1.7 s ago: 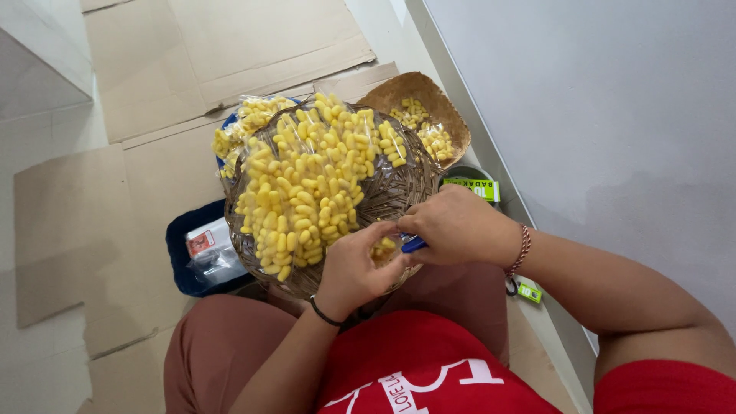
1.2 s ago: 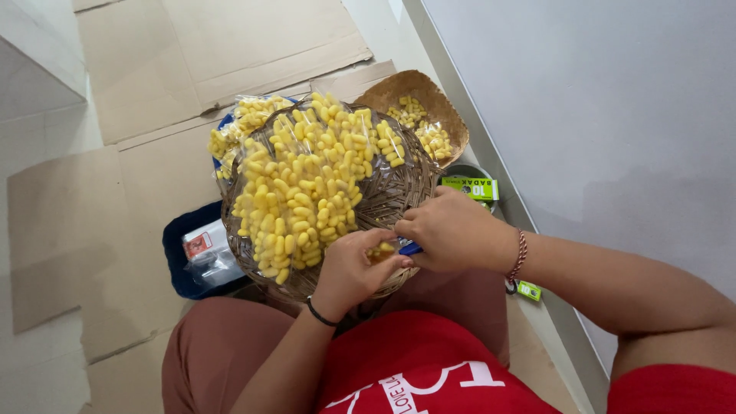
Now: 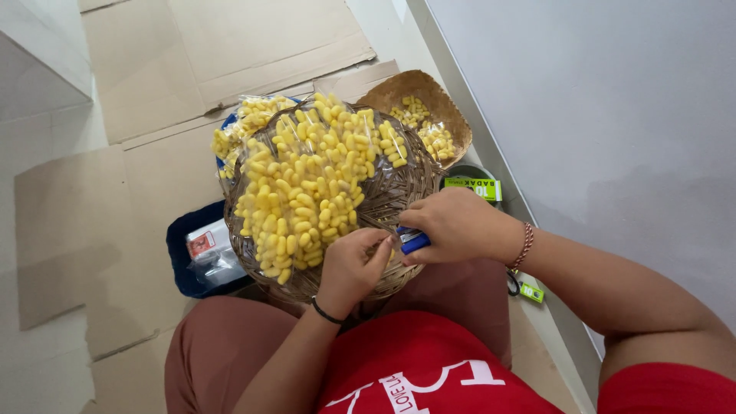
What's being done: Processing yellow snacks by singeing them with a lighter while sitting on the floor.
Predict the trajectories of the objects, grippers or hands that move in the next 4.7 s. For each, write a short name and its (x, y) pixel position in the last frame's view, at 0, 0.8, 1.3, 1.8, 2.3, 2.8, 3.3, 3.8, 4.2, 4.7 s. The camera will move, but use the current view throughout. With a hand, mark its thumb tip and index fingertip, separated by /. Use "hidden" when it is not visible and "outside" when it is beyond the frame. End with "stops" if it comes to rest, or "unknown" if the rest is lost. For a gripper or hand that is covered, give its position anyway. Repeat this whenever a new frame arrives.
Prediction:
left hand: (389, 242)/(393, 241) (391, 247)/(394, 243) (410, 264)/(392, 232) (407, 264)/(396, 239) (405, 262)/(394, 241) (404, 263)/(395, 241) (403, 256)/(397, 238) (406, 258)/(397, 242) (390, 265)/(387, 238) (385, 260)/(387, 240)

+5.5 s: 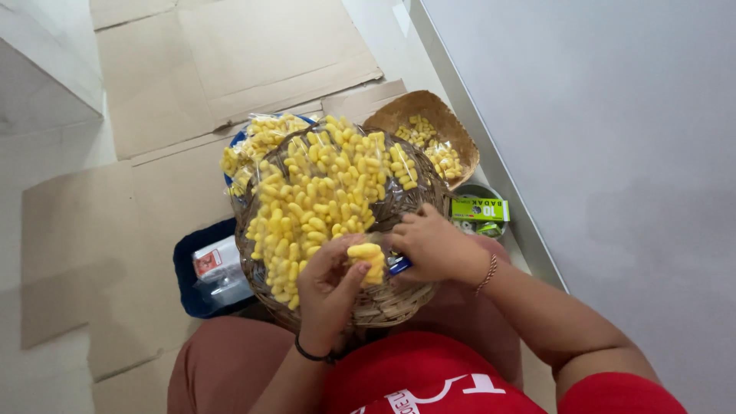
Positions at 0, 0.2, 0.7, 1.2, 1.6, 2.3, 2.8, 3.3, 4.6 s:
blue stapler: (399, 265) (392, 268) (389, 268) (381, 266) stops
small clear packet of yellow snacks: (367, 261) (365, 260) (361, 257) (374, 246) (379, 243) (386, 251) (381, 244) (384, 250) (382, 251)
left hand: (367, 268)/(363, 242) (362, 266)/(358, 239) (358, 263)/(351, 236) (380, 256)/(361, 225) (389, 257)/(375, 234) (382, 253)/(378, 242) (379, 249)/(368, 225) (388, 258)/(373, 238) (384, 262)/(369, 232)
right hand: (398, 277)/(381, 237) (389, 284)/(376, 247) (387, 291)/(382, 249) (373, 276)/(377, 261) (383, 262)/(387, 263) (385, 264)/(395, 252) (391, 267)/(405, 244) (390, 266)/(391, 250) (400, 263)/(398, 225)

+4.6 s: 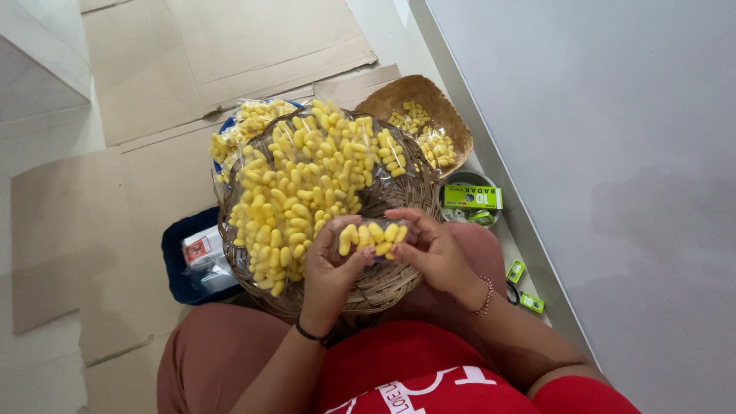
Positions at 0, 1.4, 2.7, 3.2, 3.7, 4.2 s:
small clear packet of yellow snacks: (373, 238) (420, 153) stops
left hand: (374, 249)/(359, 219) (351, 284)/(352, 261) (205, 257)/(200, 244) (256, 255)/(242, 233) (262, 256)/(249, 235) (266, 272)/(245, 244)
right hand: (391, 250)/(389, 212) (444, 164)/(461, 144) (382, 192)/(378, 181) (290, 251)/(279, 230) (292, 259)/(286, 243) (291, 276)/(296, 272)

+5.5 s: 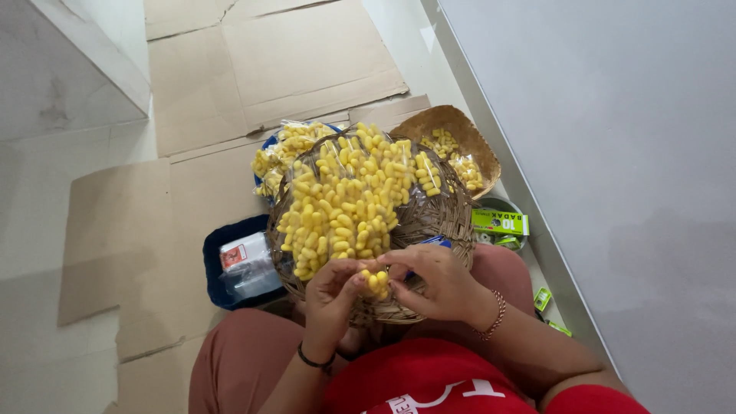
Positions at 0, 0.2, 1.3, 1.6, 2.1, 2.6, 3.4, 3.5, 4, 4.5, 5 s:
blue stapler: (436, 244) (436, 244) (436, 244) (436, 244) (436, 244) (436, 244) (436, 244) (436, 244) (436, 244) (421, 254) (433, 231)
small clear packet of yellow snacks: (374, 283) (376, 288) (381, 282) (384, 284) (384, 290) (384, 286) (389, 283) (392, 281) (386, 281) (377, 278) (376, 278)
left hand: (362, 280)/(360, 268) (363, 280)/(360, 273) (366, 278)/(364, 275) (390, 299)/(366, 248) (389, 285)/(387, 282) (388, 283)/(391, 275) (380, 275)/(389, 272) (384, 271)/(393, 262) (396, 264)/(394, 259) (390, 261)/(387, 258) (391, 263)/(385, 259)
right hand: (394, 285)/(383, 258) (398, 286)/(384, 262) (401, 275)/(400, 273) (402, 276)/(404, 273) (403, 284)/(404, 281) (401, 281)/(405, 279) (401, 276)/(406, 274) (403, 270)/(409, 271) (406, 261)/(407, 264) (418, 256)/(420, 230) (427, 246)/(424, 220)

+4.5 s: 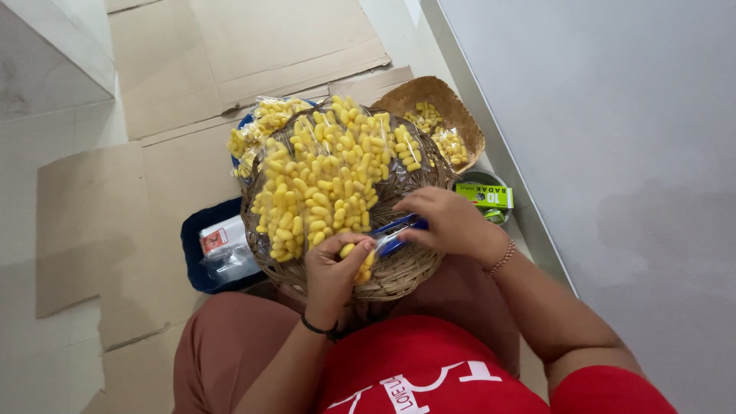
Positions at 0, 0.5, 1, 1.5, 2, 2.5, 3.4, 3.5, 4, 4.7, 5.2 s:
blue stapler: (398, 233) (410, 210) (404, 226) (411, 226) (410, 229) (407, 233) (423, 217) (435, 206) (446, 215) (425, 217) (426, 227)
small clear packet of yellow snacks: (359, 260) (357, 260) (363, 261) (372, 258) (369, 259) (367, 260) (356, 246) (354, 244) (365, 243) (378, 249) (381, 262)
left hand: (371, 243)/(369, 239) (372, 245)/(367, 240) (382, 254)/(379, 247) (370, 245)/(379, 242) (378, 256)/(379, 247) (381, 258)/(381, 251) (378, 245)/(377, 237) (375, 241)/(372, 233) (386, 246)/(384, 236) (372, 231)/(381, 231) (370, 235)/(386, 238)
right hand: (399, 236)/(401, 210) (408, 226)/(407, 199) (382, 253)/(391, 226) (389, 249)/(395, 226) (393, 257)/(400, 230) (391, 258)/(399, 231) (395, 231)/(406, 210) (408, 227)/(421, 200) (428, 253)/(419, 204) (398, 243)/(399, 223) (398, 250)/(399, 233)

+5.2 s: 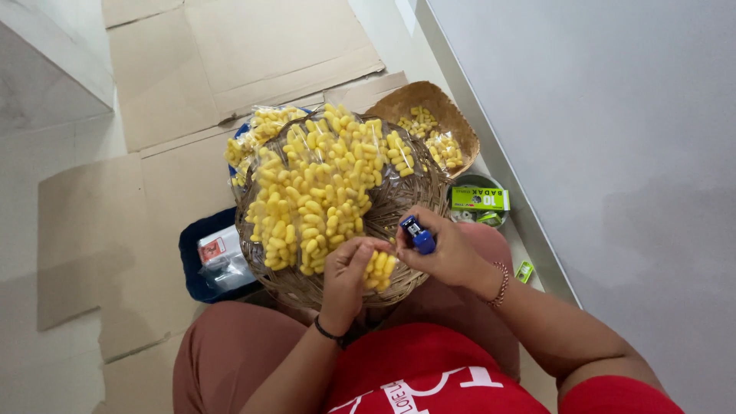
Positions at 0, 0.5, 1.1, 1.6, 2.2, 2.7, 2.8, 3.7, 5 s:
blue stapler: (417, 235) (415, 243) (417, 255) (413, 257) (410, 255) (436, 218) (445, 209) (422, 238) (429, 216)
small clear packet of yellow snacks: (379, 268) (382, 269) (375, 268) (366, 273) (362, 273) (353, 256) (353, 250) (376, 244) (385, 252)
left hand: (368, 241)/(384, 244) (390, 257)/(390, 259) (399, 276)/(391, 252) (387, 280)/(386, 270) (383, 282)/(384, 268) (380, 263)/(376, 250) (379, 259)/(375, 245) (393, 246)/(395, 238) (399, 238)/(395, 227)
right hand: (396, 256)/(397, 238) (395, 266)/(396, 247) (393, 269)/(396, 247) (395, 275)/(394, 251) (389, 272)/(391, 252) (411, 240)/(418, 208) (428, 247)/(428, 192) (416, 273)/(428, 225) (410, 239)/(411, 217)

